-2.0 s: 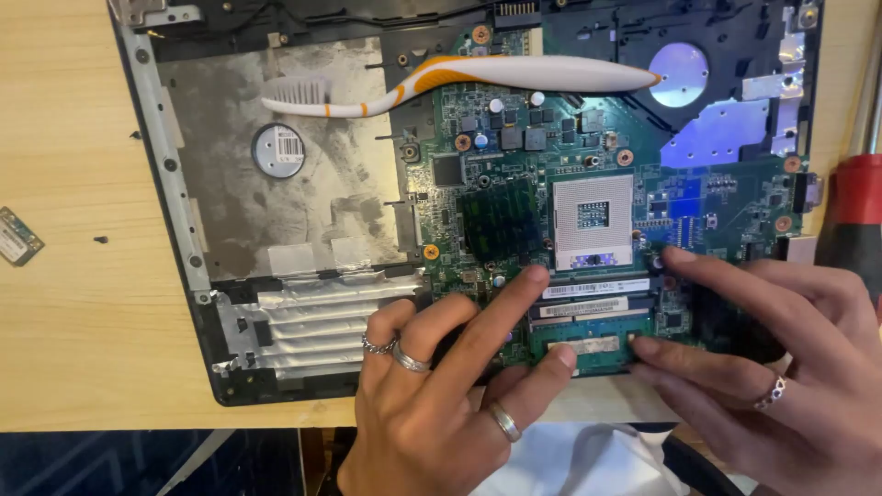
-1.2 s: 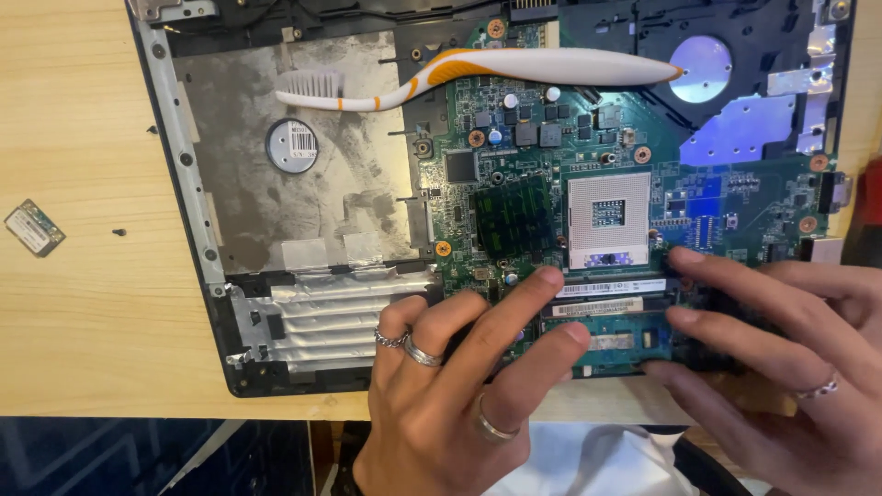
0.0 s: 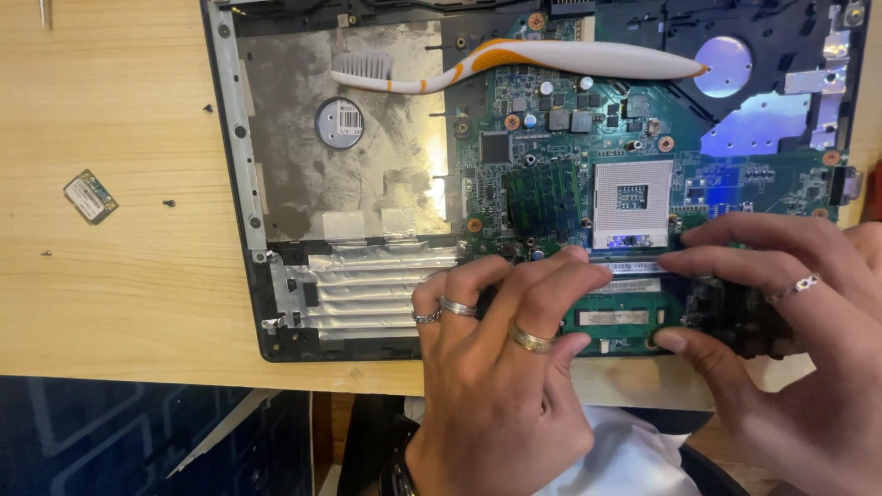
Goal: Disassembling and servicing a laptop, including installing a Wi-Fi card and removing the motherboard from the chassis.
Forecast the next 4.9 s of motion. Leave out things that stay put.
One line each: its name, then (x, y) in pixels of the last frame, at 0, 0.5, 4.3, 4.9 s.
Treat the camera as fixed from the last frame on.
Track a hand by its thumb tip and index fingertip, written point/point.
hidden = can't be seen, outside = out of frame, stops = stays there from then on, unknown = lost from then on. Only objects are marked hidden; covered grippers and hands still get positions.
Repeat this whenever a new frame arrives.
small Wi-Fi card with white label: (90, 197) (90, 197) (72, 197) (47, 205)
left hand: (563, 340)/(598, 278) (585, 344)/(589, 240) (97, 215)/(50, 179) (65, 224)/(47, 229)
right hand: (657, 323)/(673, 249) (666, 345)/(697, 248) unknown

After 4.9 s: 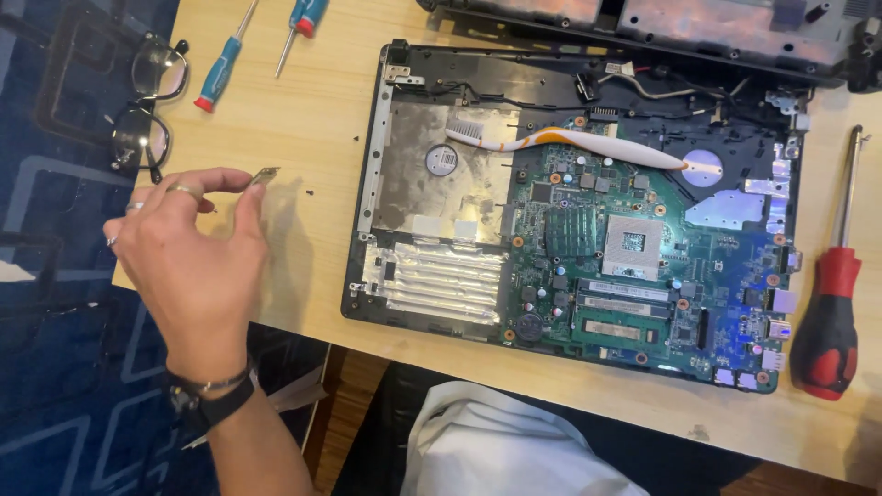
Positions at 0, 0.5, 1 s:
small Wi-Fi card with white label: (262, 178) (603, 374) (614, 378)
left hand: (259, 193)/(251, 192) (591, 361)/(609, 336) (586, 388)/(598, 347)

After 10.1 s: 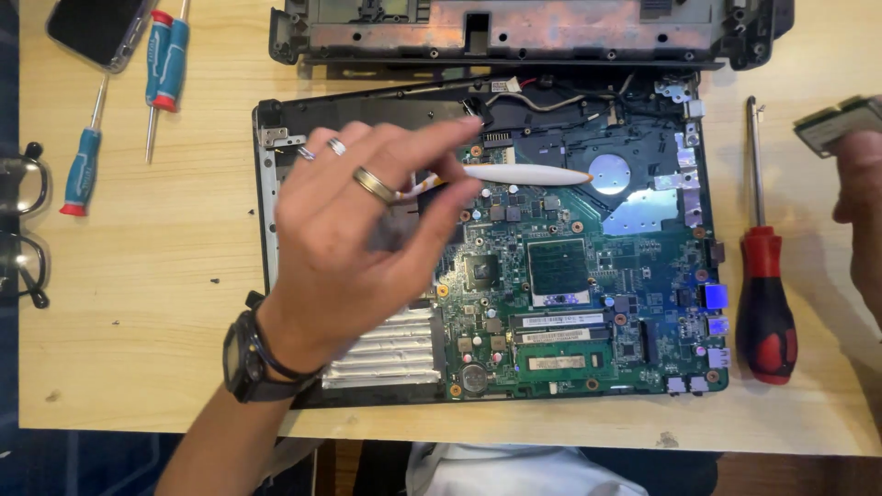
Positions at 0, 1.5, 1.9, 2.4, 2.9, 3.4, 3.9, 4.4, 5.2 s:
small Wi-Fi card with white label: (838, 124) (588, 202) (547, 240) (540, 229) (533, 242) (523, 267) (516, 262) (538, 234) (518, 211)
left hand: (483, 181)/(473, 131) (488, 209)/(486, 172) (515, 260)/(509, 235) (503, 237)/(495, 242) (506, 251)/(516, 224) (487, 270)/(484, 257) (490, 252)/(492, 249) (497, 255)/(506, 207) (507, 232)/(500, 195)
right hand: (863, 138)/(839, 173) (610, 202)/(609, 177) (583, 245)/(570, 223) (582, 233)/(578, 179) (571, 241)/(559, 212) (555, 245)/(556, 228) (552, 244)/(550, 230) (563, 217)/(568, 199) (763, 88)/(765, 71)

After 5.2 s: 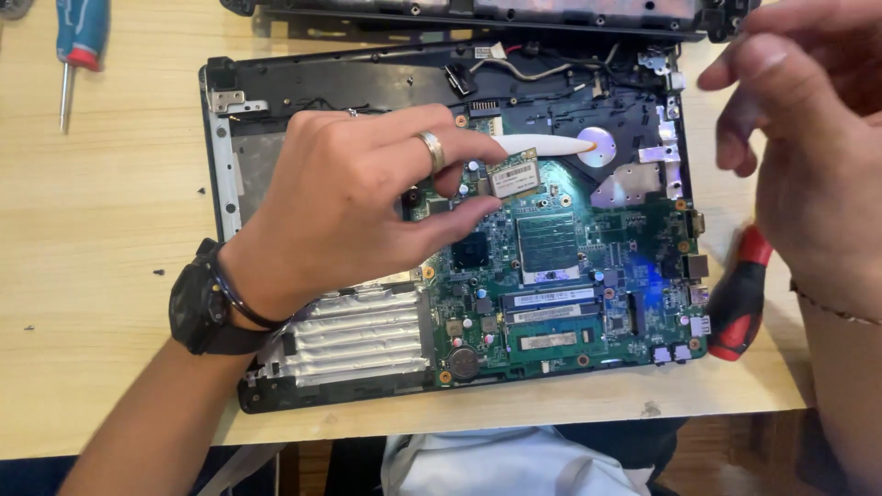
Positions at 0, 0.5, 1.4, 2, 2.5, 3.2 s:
small Wi-Fi card with white label: (514, 176) (534, 163) (590, 170) (592, 194) (590, 190) (569, 216)
left hand: (502, 200)/(495, 159) (520, 189)/(510, 147) (500, 147)/(485, 147) (499, 153)/(487, 151) (501, 157)/(488, 156) (535, 253)/(533, 199)
right hand: (752, 50)/(751, 34) (656, 142)/(621, 129) (620, 170)/(612, 180) (616, 193)/(627, 206) (612, 187)/(628, 205) (604, 210)/(599, 208)

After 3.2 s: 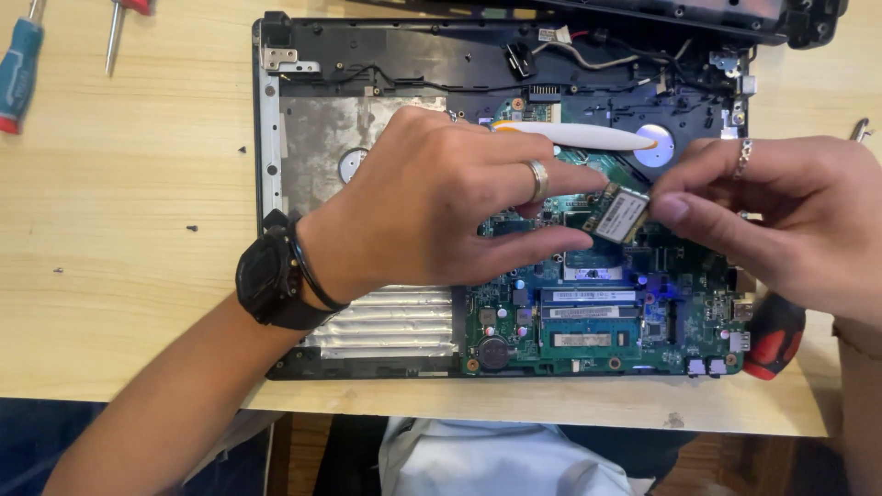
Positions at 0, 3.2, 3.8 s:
small Wi-Fi card with white label: (619, 214) (588, 380) (581, 353)
left hand: (592, 246)/(597, 189) (642, 414)/(552, 395) (636, 372)/(549, 385)
right hand: (659, 210)/(652, 208) (793, 377)/(795, 381) (717, 409)/(704, 399)

